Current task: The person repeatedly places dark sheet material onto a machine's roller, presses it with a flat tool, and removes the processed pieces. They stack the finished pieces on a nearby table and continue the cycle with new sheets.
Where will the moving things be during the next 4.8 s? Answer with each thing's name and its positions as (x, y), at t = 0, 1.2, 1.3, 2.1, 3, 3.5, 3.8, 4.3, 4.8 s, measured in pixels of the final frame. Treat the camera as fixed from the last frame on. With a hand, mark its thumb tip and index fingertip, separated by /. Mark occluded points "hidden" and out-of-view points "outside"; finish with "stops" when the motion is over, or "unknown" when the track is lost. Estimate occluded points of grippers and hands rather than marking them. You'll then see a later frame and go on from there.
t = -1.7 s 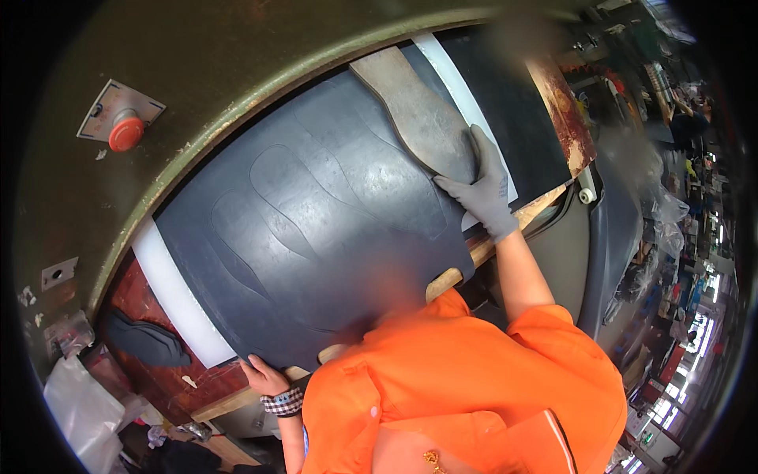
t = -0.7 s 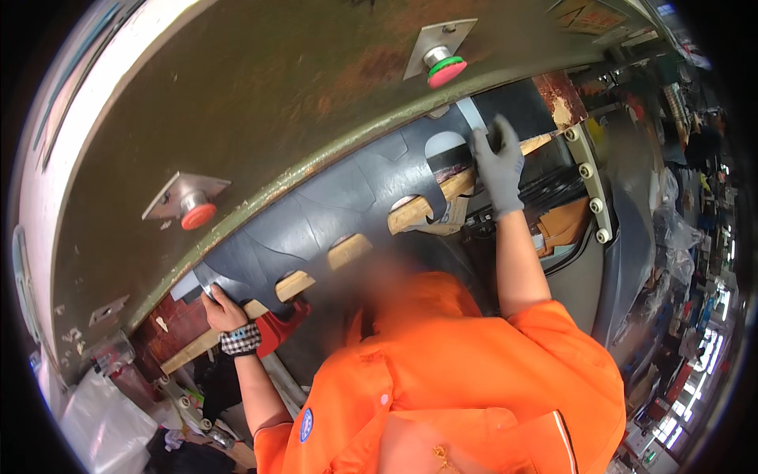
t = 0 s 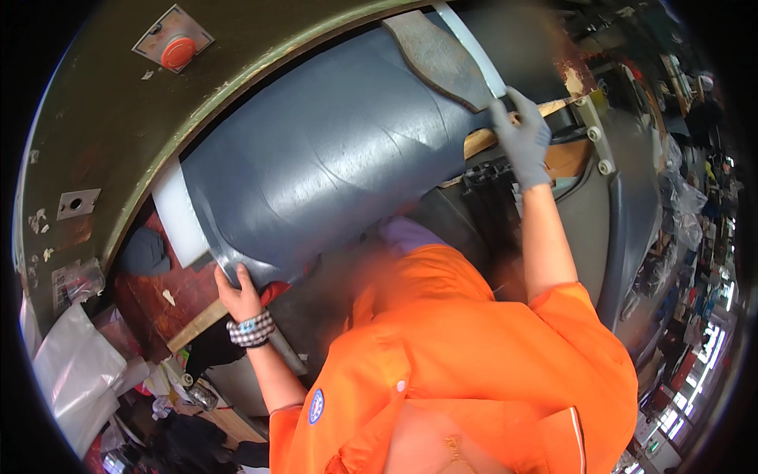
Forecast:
dark rubber sheet: (326, 154) (422, 155) (426, 160) (376, 191) (381, 213) (354, 180) (342, 205) (315, 201) (337, 144)
bunch of dark sole cutouts: hidden hidden hidden (413, 189) (355, 213) (309, 235) (177, 236) (200, 266) (179, 302)
white cutting board: (326, 136) (341, 156) stops
red wooden sliding table: (338, 172) (338, 188) stops
left hand: (236, 265)/(224, 258) (505, 207)/(499, 154) (505, 214)/(500, 159) (463, 248)/(455, 193) (417, 290)/(418, 247) (376, 333)/(371, 286) (221, 318)/(200, 308) (212, 330)/(189, 322) (219, 326)/(178, 314)
right hand: (495, 102)/(507, 89) (539, 185)/(553, 168) (534, 193)/(547, 176) (526, 194)/(536, 186) (455, 242)/(454, 268) (397, 286)/(416, 303) (398, 304)/(407, 297) (353, 318)/(362, 323) (531, 171)/(522, 172)

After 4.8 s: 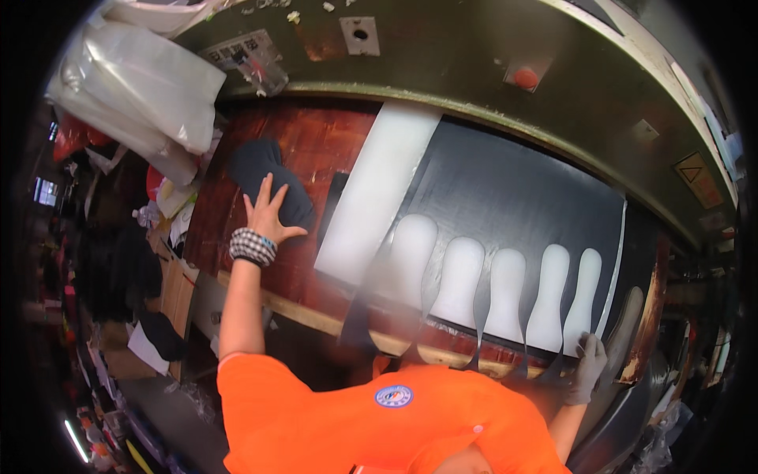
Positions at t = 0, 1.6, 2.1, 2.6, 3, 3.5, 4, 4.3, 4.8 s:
sole-shaped cutting die: (625, 332) (468, 245) (474, 246) (473, 263) (473, 263) (473, 263) (408, 347) (439, 324) (486, 305)
dark rubber sheet: (497, 219) (502, 217) (516, 227) (476, 279) (467, 282) (489, 318) (483, 326) (454, 367) (471, 318)
white cutting board: (474, 225) (474, 225) (474, 225) (474, 268) (474, 279) (479, 301) (448, 346) (448, 346) (462, 329)
red wooden sliding table: (438, 243) (438, 243) (438, 243) (449, 288) (455, 311) (454, 323) (427, 360) (427, 360) (442, 333)
left hand: (300, 231)/(284, 187) (386, 241)/(388, 220) (381, 230)/(384, 210) (348, 264)/(340, 264) (361, 267)/(352, 278) (342, 307)/(344, 314) (341, 363)/(337, 362) (339, 377)/(336, 374) (342, 349)/(338, 344)
right hand: (592, 336)/(584, 335) (516, 263)/(539, 227) (537, 276)/(551, 257) (634, 282)/(673, 303) (600, 316)/(643, 329) (531, 379)/(536, 369) (431, 389)/(439, 352) (456, 378)/(471, 334) (580, 335)/(620, 331)

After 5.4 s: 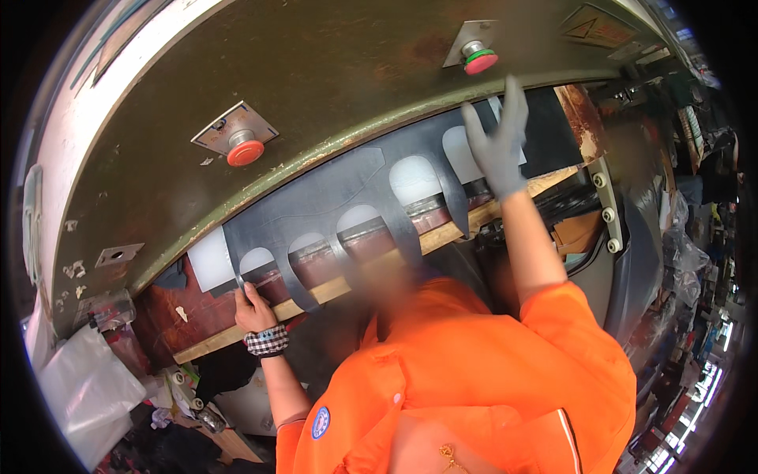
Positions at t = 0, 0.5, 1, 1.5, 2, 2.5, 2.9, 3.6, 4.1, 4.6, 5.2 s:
sole-shaped cutting die: (339, 184) (339, 184) (344, 256) (462, 209) (576, 211) (539, 132) stops
dark rubber sheet: (343, 196) (391, 217) (413, 299) (455, 328) (442, 321) (407, 300) (428, 283) (509, 339) (433, 455) (437, 434) (437, 434)
dark rubber sheet: (640, 249) (640, 249) (640, 249) (640, 249) (640, 249) (640, 249) (640, 249) (640, 249) (640, 249) (640, 249) (625, 294)
dark sole cutout: (320, 196) (320, 196) (353, 292) (290, 237) (186, 348) (186, 348) hidden hidden hidden hidden hidden
dark sole cutout: hidden hidden hidden (424, 324) (410, 330) (218, 357) (181, 282) stops
white cutting board: (355, 190) (372, 191) (420, 179) stops
red wooden sliding table: (361, 225) (369, 211) (365, 227) stops
left hand: (246, 285)/(255, 291) (269, 324)/(277, 325) (396, 337)/(381, 305) (341, 344)/(301, 326) (423, 360)/(417, 329) (209, 386)/(199, 395) (223, 388)/(213, 376) (400, 376)/(368, 337) (406, 467)/(412, 468) (476, 396)/(477, 393) (590, 321)/(580, 323)
right hand: (464, 111)/(509, 81) (472, 247)/(481, 229) (390, 284)/(380, 236) (498, 280)/(499, 223) (570, 256)/(593, 235) (486, 300)/(496, 276) (529, 271)/(553, 261) (569, 424)/(564, 423) outside (374, 412)/(371, 409) (572, 378)/(586, 390)

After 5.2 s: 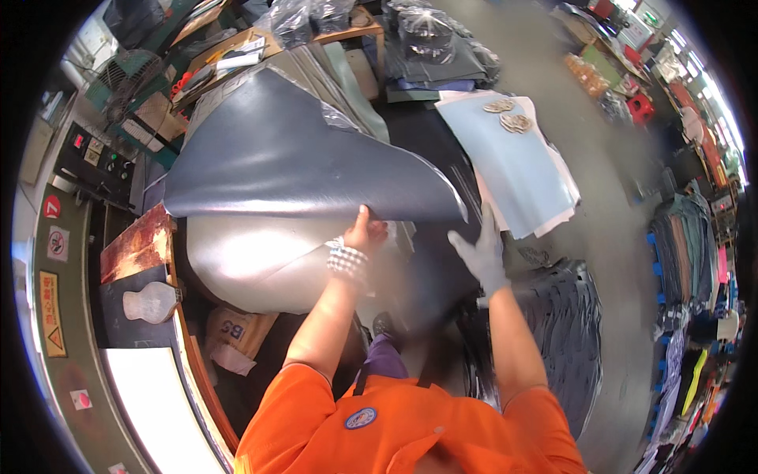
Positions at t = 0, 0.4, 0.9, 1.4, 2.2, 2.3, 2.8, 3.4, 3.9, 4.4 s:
sole-shaped cutting die: (150, 303) (150, 303) (150, 303) (150, 303) (150, 303) (150, 303) (145, 290) (145, 437) outside outside
dark rubber sheet: (302, 160) (292, 196) (448, 373) (220, 439) (178, 463) (185, 455) (169, 448) (171, 461) (172, 460) (177, 469)
white cutting board: (160, 409) (160, 409) (160, 409) (160, 409) (160, 409) (160, 409) (160, 409) (160, 409) (160, 409) (192, 465)
red wooden sliding table: (166, 367) (166, 367) (166, 367) (166, 367) (166, 367) (166, 367) (166, 367) (166, 367) (166, 367) (237, 460)
left hand: (362, 205)/(371, 217) (345, 258)/(353, 250) (280, 411)/(289, 395) outside outside outside (214, 471)/(204, 473) outside outside outside
right hand: (454, 238)/(488, 204) (454, 244)/(464, 256) (424, 454)/(411, 443) outside/(163, 467) (134, 387)/(137, 378) (114, 396)/(114, 383) (170, 294)/(145, 280) (142, 448)/(141, 429) outside (94, 391)/(83, 352)

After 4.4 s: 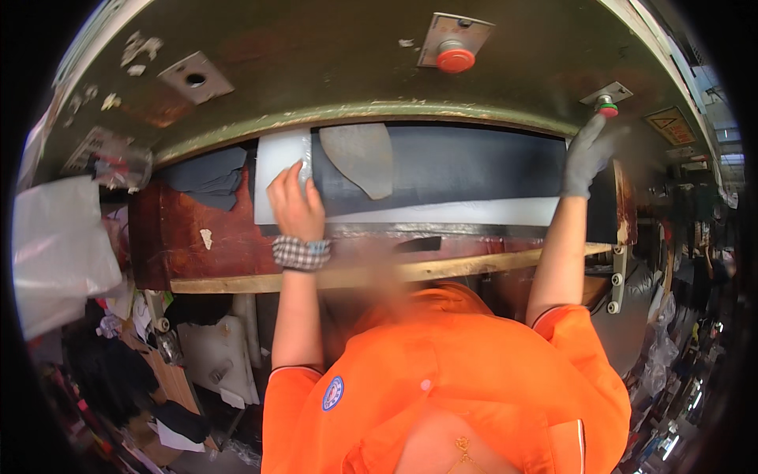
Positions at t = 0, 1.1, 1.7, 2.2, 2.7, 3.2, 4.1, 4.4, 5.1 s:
sole-shaped cutting die: (358, 154) (358, 154) (399, 248) (411, 206) (425, 156) (425, 156) (442, 208) (452, 191) hidden
dark rubber sheet: (438, 166) (454, 201) (442, 248) (460, 232) (428, 166) (428, 166) (416, 233) (424, 226) (418, 155)
white cutting board: (415, 172) (426, 197) (425, 230) (425, 230) (416, 195) (420, 170) (419, 228) stops
red wooden sliding table: (385, 219) (399, 236) (393, 261) (393, 261) (396, 226) (386, 187) (397, 242) stops
left hand: (307, 183)/(298, 166) (334, 272)/(331, 276) (326, 318)/(321, 300) (315, 273)/(313, 258) (358, 209)/(351, 212) (392, 218)/(381, 223) (324, 288)/(319, 265) (323, 270)/(321, 249) (337, 194)/(336, 195)
right hand: (595, 111)/(625, 128) (478, 232)/(484, 218) (422, 336)/(425, 255) (418, 268)/(452, 204) (572, 113)/(624, 144) (505, 216)/(505, 211) (448, 278)/(468, 207) (447, 252)/(472, 199) (534, 99)/(593, 112)

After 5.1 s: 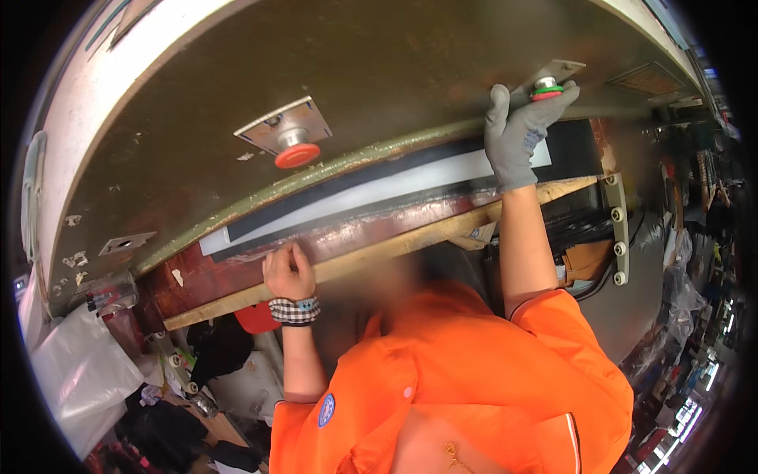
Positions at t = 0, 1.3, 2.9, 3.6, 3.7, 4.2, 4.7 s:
sole-shaped cutting die: hidden (443, 256) (439, 165) (456, 262) (477, 286) (481, 225) (477, 172)
dark rubber sheet: (367, 178) (384, 267) (377, 199) (387, 273) (381, 278) (377, 281) (365, 244)
white cutting board: (373, 193) (373, 193) (407, 213) (431, 290) (431, 290) (431, 290) (409, 225)
red wooden sliding table: (373, 225) (373, 225) (391, 243) (423, 304) (423, 304) (423, 304) (402, 250)
left hand: (295, 246)/(295, 247) (316, 338)/(304, 319) (337, 287)/(333, 288) (351, 338)/(341, 314) (352, 351)/(342, 328) (346, 353)/(335, 330) (275, 300)/(258, 286)
right hand: (483, 92)/(566, 91) (468, 324)/(472, 249) (468, 234)/(470, 223) (460, 321)/(484, 256) (482, 331)/(500, 256) (472, 267)/(507, 219) (479, 169)/(535, 132)

